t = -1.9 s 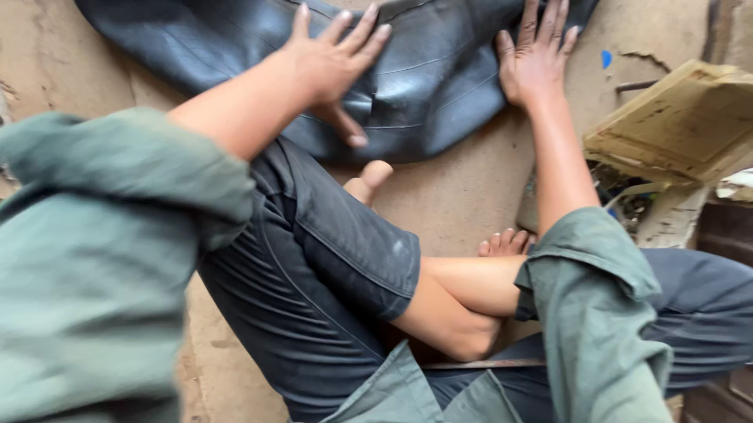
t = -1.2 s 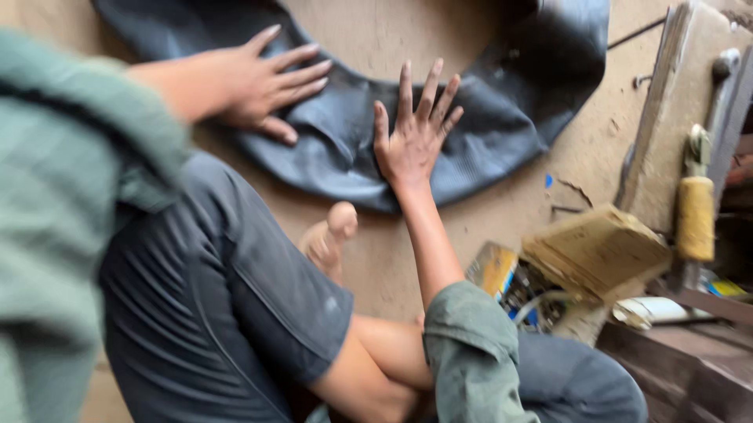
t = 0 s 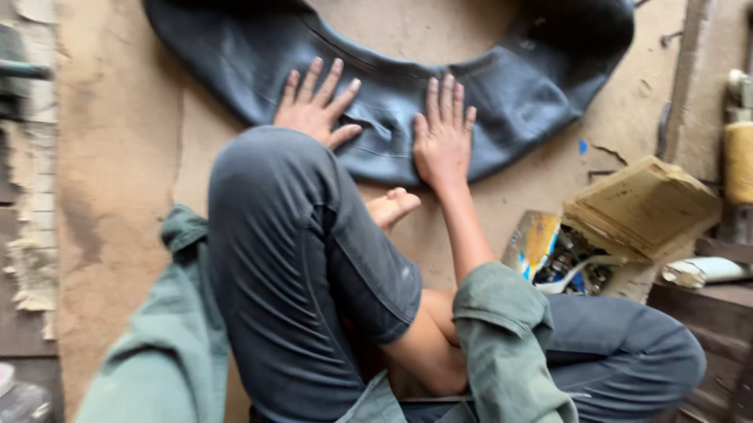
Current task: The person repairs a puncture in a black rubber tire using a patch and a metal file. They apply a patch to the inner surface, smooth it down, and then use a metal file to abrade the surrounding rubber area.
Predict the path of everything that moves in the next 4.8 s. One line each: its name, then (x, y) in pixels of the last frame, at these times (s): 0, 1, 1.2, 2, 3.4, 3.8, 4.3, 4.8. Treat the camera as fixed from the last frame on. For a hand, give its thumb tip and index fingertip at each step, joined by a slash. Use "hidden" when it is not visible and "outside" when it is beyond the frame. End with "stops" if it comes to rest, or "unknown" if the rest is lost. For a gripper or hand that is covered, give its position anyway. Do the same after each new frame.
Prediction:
black rubber inner tube: (386, 118) (393, 112) (392, 106) (389, 104) (403, 99) (390, 97) (392, 98) (385, 91)
left hand: (354, 123)/(352, 74) (351, 165)/(352, 125) (352, 171)/(355, 132) (375, 187)/(382, 158) (371, 82)/(364, 45) (297, 62)/(281, 30) (315, 52)/(297, 3) (301, 68)/(293, 34)
right hand: (418, 111)/(435, 72) (355, 59)/(376, 45) (364, 46)/(386, 40) (365, 25)/(392, 39) (434, 82)/(464, 47) (454, 91)/(493, 55) (440, 65)/(467, 29) (421, 81)/(432, 49)

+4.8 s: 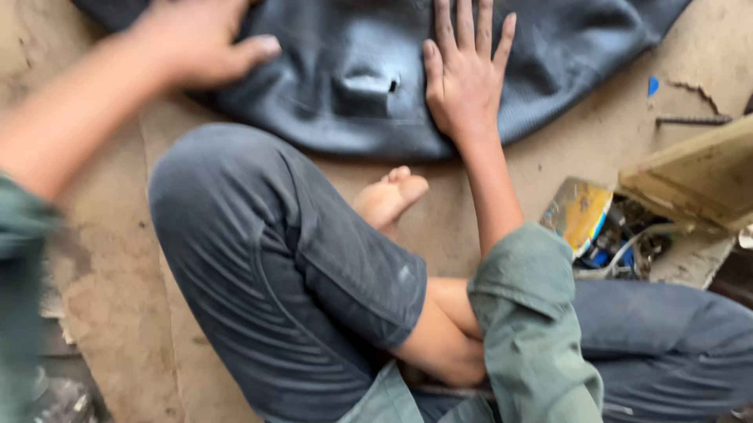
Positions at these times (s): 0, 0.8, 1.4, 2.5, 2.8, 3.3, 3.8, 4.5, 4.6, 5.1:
black rubber inner tube: (388, 71) (397, 78) (403, 83) (419, 75) (437, 67) (426, 92) (643, 71) (430, 95) (425, 90) (421, 77)
left hand: (281, 54)/(269, 6) (358, 109)/(342, 39) (384, 63)/(381, 10) (415, 123)/(416, 43) (414, 128)/(422, 48) (280, 133)/(270, 9) (198, 60)/(205, 48) (228, 103)/(238, 53) (275, 90)/(264, 38) (389, 51)/outside
right hand: (435, 53)/(448, 6) (444, 51)/outside (430, 60)/(467, 18) (431, 94)/(435, 47) (430, 138)/(419, 88) (389, 190)/(409, 104) (499, 125)/(484, 79) (413, 184)/(401, 150) (409, 161)/(406, 138) (457, 66)/(490, 7)

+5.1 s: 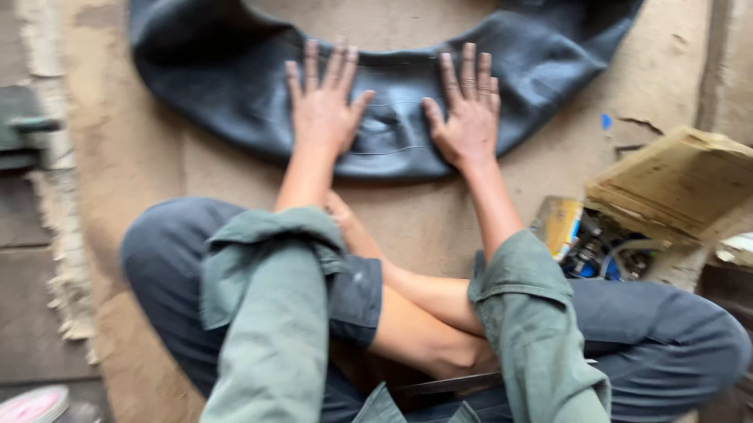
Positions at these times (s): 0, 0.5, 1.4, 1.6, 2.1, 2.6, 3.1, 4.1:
black rubber inner tube: (394, 112) (396, 103) (393, 114) (395, 118) (374, 123) (387, 131) (412, 137) (410, 138)
wooden-handled metal roller tool: outside outside (689, 119) (470, 130) (380, 79) (373, 78) (419, 99) (418, 91)
left hand: (368, 94)/(348, 51) (367, 120)/(371, 62) (349, 155)/(346, 70) (337, 166)/(349, 76) (340, 167)/(347, 75) (336, 136)/(356, 72) (388, 147)/(383, 72) (403, 173)/(403, 79)
right hand: (427, 102)/(449, 54) (437, 311)/(429, 274) (645, 146)/(660, 116) (430, 156)/(445, 124) (363, 100)/(371, 87) (350, 106)/(355, 87) (392, 106)/(410, 82) (397, 123)/(407, 92)

